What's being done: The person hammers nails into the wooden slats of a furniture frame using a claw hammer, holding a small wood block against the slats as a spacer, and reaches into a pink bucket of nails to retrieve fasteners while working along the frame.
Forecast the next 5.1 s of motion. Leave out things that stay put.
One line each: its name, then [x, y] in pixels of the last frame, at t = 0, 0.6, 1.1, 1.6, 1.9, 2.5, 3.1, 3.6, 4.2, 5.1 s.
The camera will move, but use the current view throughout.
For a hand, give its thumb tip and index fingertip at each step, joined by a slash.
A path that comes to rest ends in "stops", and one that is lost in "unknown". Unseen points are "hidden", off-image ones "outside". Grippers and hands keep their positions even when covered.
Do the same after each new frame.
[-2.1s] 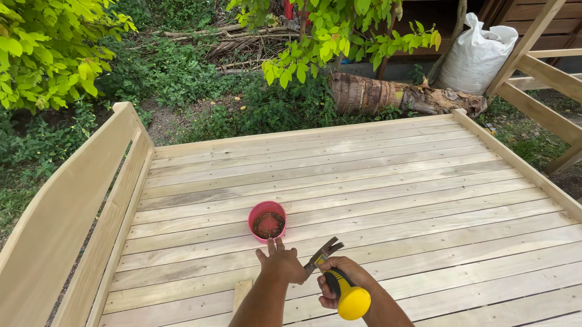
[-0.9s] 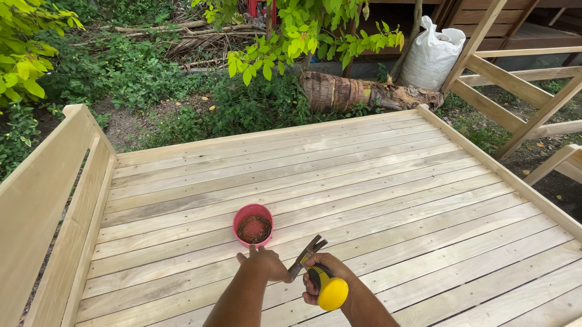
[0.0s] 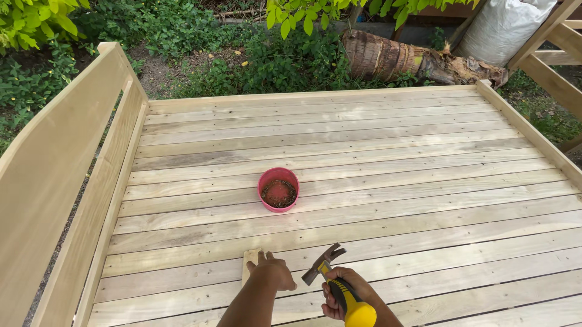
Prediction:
claw hammer with yellow and grey handle: [338, 285] [335, 292] [347, 307] outside outside outside outside outside outside outside
left hand: [295, 287]/[280, 262] [301, 305]/[285, 273] [297, 325]/[289, 286] outside/[290, 292] outside/[294, 295] outside/[290, 309] outside/[291, 312] outside/[291, 312] outside/[286, 312] outside/[287, 311]
right hand: [328, 272]/[329, 286] [331, 290]/[328, 295] [344, 307]/[333, 306] outside outside outside outside outside outside outside

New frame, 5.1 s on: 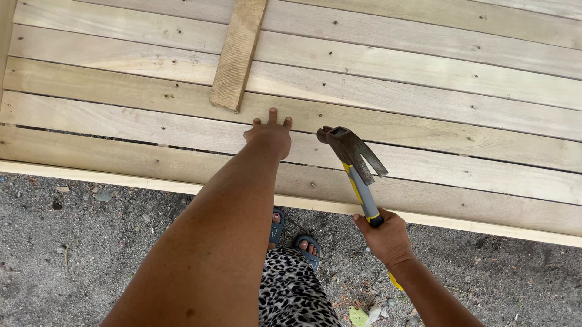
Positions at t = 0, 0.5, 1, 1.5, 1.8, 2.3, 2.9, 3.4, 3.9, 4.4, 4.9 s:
claw hammer with yellow and grey handle: [366, 200] [366, 197] [374, 192] [366, 193] [357, 194] [360, 199] [364, 225] [365, 225] [363, 227] [370, 172] [364, 174]
left hand: [268, 151]/[289, 117] [269, 151]/[290, 116] [267, 148]/[290, 116] [267, 149]/[289, 118] [266, 151]/[290, 119] [264, 154]/[288, 126] [265, 154]/[288, 123] [266, 154]/[289, 122] [280, 138]/[282, 128] [282, 140]/[289, 117] [282, 141]/[289, 119]
right hand: [354, 215]/[360, 222] [360, 218]/[370, 220] [358, 207]/[365, 217] [358, 210]/[364, 212] [354, 218]/[365, 227] [354, 220]/[367, 228] [362, 243]/[375, 252] [366, 245]/[377, 248] [362, 246]/[371, 245] [357, 193]/[368, 206] [351, 193]/[362, 207]

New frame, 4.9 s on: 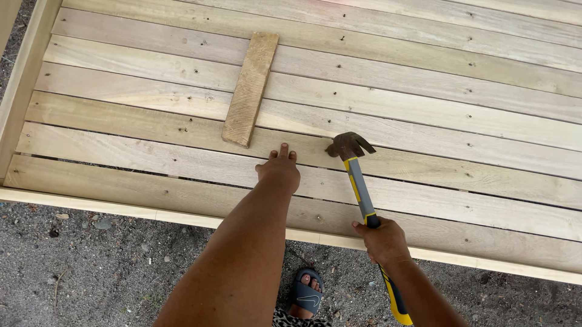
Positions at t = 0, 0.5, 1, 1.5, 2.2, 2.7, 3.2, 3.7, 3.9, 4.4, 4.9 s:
claw hammer with yellow and grey handle: [366, 205] [368, 201] [364, 199] [363, 197] [372, 191] [365, 211] [376, 178] [372, 184] [378, 156] [361, 184] [379, 134]
left hand: [285, 171]/[293, 150] [285, 173]/[293, 151] [286, 174]/[293, 152] [285, 177]/[292, 154] [285, 179]/[294, 154] [285, 163]/[294, 132] stops
right hand: [354, 224]/[365, 239] [355, 220]/[363, 234] [355, 219]/[364, 229] [352, 217]/[364, 232] [357, 212]/[367, 225] [357, 231]/[366, 238] [362, 198]/[370, 209] [358, 204]/[370, 218] [356, 180]/[365, 196] [349, 204]/[358, 217] [354, 154]/[366, 174]

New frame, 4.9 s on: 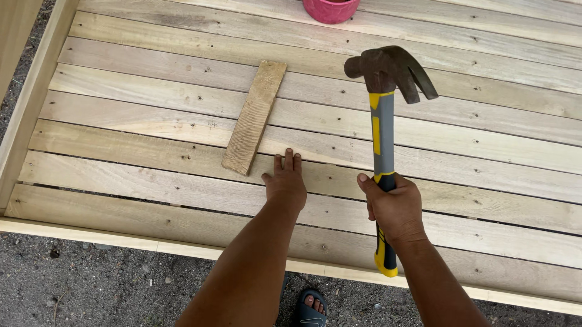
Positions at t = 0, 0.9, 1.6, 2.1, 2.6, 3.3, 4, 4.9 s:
claw hammer with yellow and grey handle: [384, 158] [372, 188] [382, 181] [377, 180] [369, 212] [359, 221] [372, 231] [369, 224]
left hand: [290, 189]/[296, 154] [289, 184]/[296, 156] [288, 185]/[298, 156] [291, 184]/[299, 156] [295, 194]/[301, 161] [304, 206]/[308, 169] [294, 198]/[302, 165] [297, 189]/[303, 163]
right hand: [359, 178]/[371, 198] [354, 206]/[369, 224] [362, 204]/[374, 221] [359, 201]/[370, 218] [358, 228]/[369, 237] [351, 233]/[362, 242] [358, 240]/[371, 253] [357, 237]/[368, 240]

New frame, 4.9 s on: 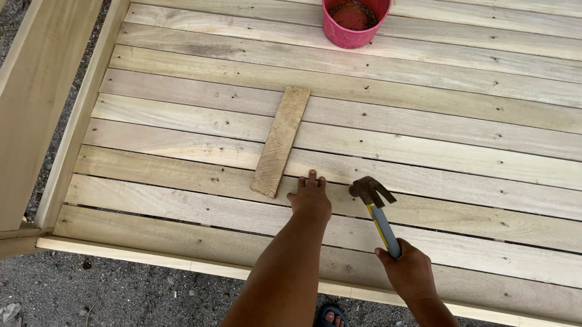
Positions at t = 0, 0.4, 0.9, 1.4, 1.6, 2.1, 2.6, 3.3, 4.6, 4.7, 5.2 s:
claw hammer with yellow and grey handle: [389, 240] [391, 235] [395, 216] [393, 224] [392, 226] [386, 225] [404, 192] [394, 205] [389, 190] [395, 176] [391, 179]
small flat wood block: [280, 142] [280, 142] [280, 142] [279, 136] [270, 132] stops
left hand: [316, 204]/[322, 178] [320, 210]/[324, 179] [328, 206]/[325, 191] [286, 167]/[295, 131] [281, 158]/[283, 125] [308, 180]/[316, 152] unknown
right hand: [377, 253]/[388, 256] [381, 248]/[392, 251] [389, 228]/[394, 234] [387, 233]/[389, 244] [387, 233]/[388, 244] [379, 233]/[382, 245] [391, 197]/[399, 208] [385, 206]/[394, 221] [376, 190]/[386, 207] [381, 177]/[392, 196] [379, 181]/[391, 197]

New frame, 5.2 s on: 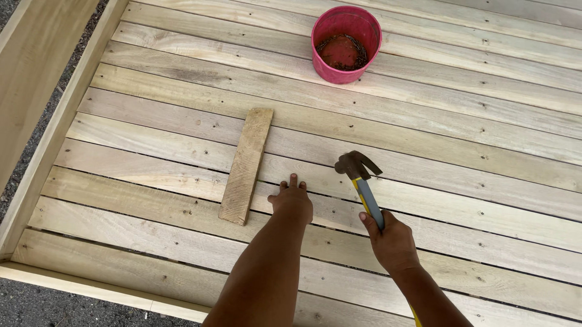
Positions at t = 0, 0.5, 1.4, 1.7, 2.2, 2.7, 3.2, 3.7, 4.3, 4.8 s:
claw hammer with yellow and grey handle: [375, 213] [373, 214] [379, 241] [371, 235] [377, 233] [367, 226] [365, 229] [366, 232] [373, 224] [379, 220]
left hand: [297, 215]/[302, 181] [296, 214]/[301, 183] [290, 208]/[300, 181] [291, 206]/[300, 180] [293, 207]/[302, 180] [297, 208]/[299, 187] [297, 201]/[300, 167] [295, 203]/[301, 170] [302, 194]/[305, 158] [303, 200]/[305, 159]
right hand: [362, 215]/[374, 232] [359, 217]/[372, 235] [365, 243]/[377, 253] [359, 239]/[374, 255] [364, 236]/[377, 253] [357, 226]/[368, 243] [355, 231]/[365, 249] [355, 232]/[365, 250] [359, 226]/[367, 246] [364, 217]/[372, 234]

